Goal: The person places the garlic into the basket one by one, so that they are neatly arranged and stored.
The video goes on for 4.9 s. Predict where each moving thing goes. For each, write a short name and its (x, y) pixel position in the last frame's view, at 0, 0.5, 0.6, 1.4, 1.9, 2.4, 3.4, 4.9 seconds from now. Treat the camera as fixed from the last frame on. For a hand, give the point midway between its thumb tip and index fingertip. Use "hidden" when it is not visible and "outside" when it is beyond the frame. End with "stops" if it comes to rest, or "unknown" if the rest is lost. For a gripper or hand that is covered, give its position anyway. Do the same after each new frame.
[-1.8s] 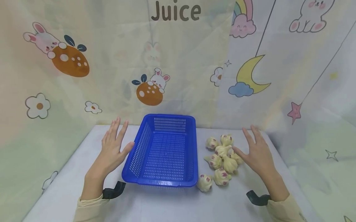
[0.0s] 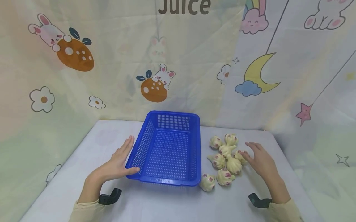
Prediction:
white garlic bulb with purple streaks: (240, 157) (241, 156) (241, 156) (242, 156) (242, 155) (242, 155) (243, 156) (244, 146)

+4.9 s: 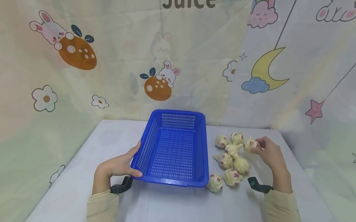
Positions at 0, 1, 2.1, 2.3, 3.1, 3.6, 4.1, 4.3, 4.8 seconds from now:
white garlic bulb with purple streaks: (252, 146) (249, 142) (243, 140) (239, 140) (235, 142) (235, 142) (234, 143) (233, 143) (223, 142)
right hand: (256, 147) (253, 143) (248, 139) (244, 140) (238, 142) (239, 143) (236, 144) (236, 144) (226, 142)

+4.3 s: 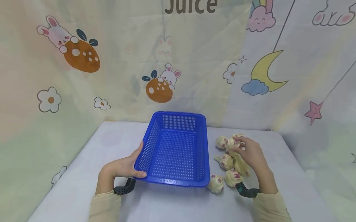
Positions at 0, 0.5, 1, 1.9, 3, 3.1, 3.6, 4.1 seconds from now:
white garlic bulb with purple streaks: (233, 144) (223, 143) (218, 142) (196, 126) (173, 111) (173, 111) (170, 116) (166, 125)
right hand: (236, 145) (226, 143) (221, 143) (202, 128) (178, 112) (177, 112) (174, 116) (170, 126)

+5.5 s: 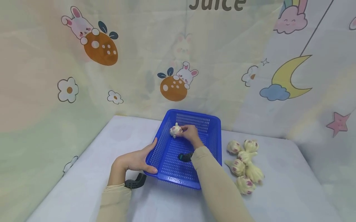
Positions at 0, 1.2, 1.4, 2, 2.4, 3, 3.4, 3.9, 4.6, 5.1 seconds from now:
right hand: (179, 132) (178, 132) (179, 131) (189, 120) (200, 116) (217, 126) (228, 143) (229, 168) (225, 184) (225, 184)

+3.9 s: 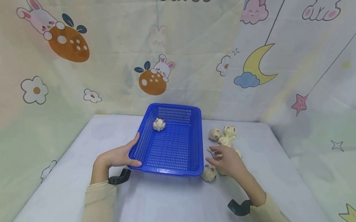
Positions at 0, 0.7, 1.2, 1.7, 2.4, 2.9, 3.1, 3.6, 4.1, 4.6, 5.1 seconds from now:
white garlic bulb with purple streaks: (209, 173) (209, 173) (209, 172) (208, 171) (209, 167) (208, 163) (208, 160) (209, 159) (210, 159) (211, 159) (211, 153)
right hand: (209, 155) (207, 169) (207, 170) (206, 169) (209, 165) (207, 159) (208, 157) (210, 159) (211, 159) (210, 158) (211, 153)

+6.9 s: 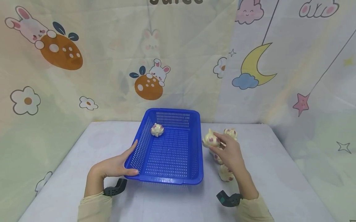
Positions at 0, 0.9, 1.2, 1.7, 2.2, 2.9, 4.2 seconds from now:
white garlic bulb with purple streaks: (211, 141) (197, 143) (192, 144) (187, 133) (178, 120) (174, 125) (172, 130)
right hand: (214, 141) (201, 144) (196, 145) (188, 134) (180, 120) (176, 123) (175, 130)

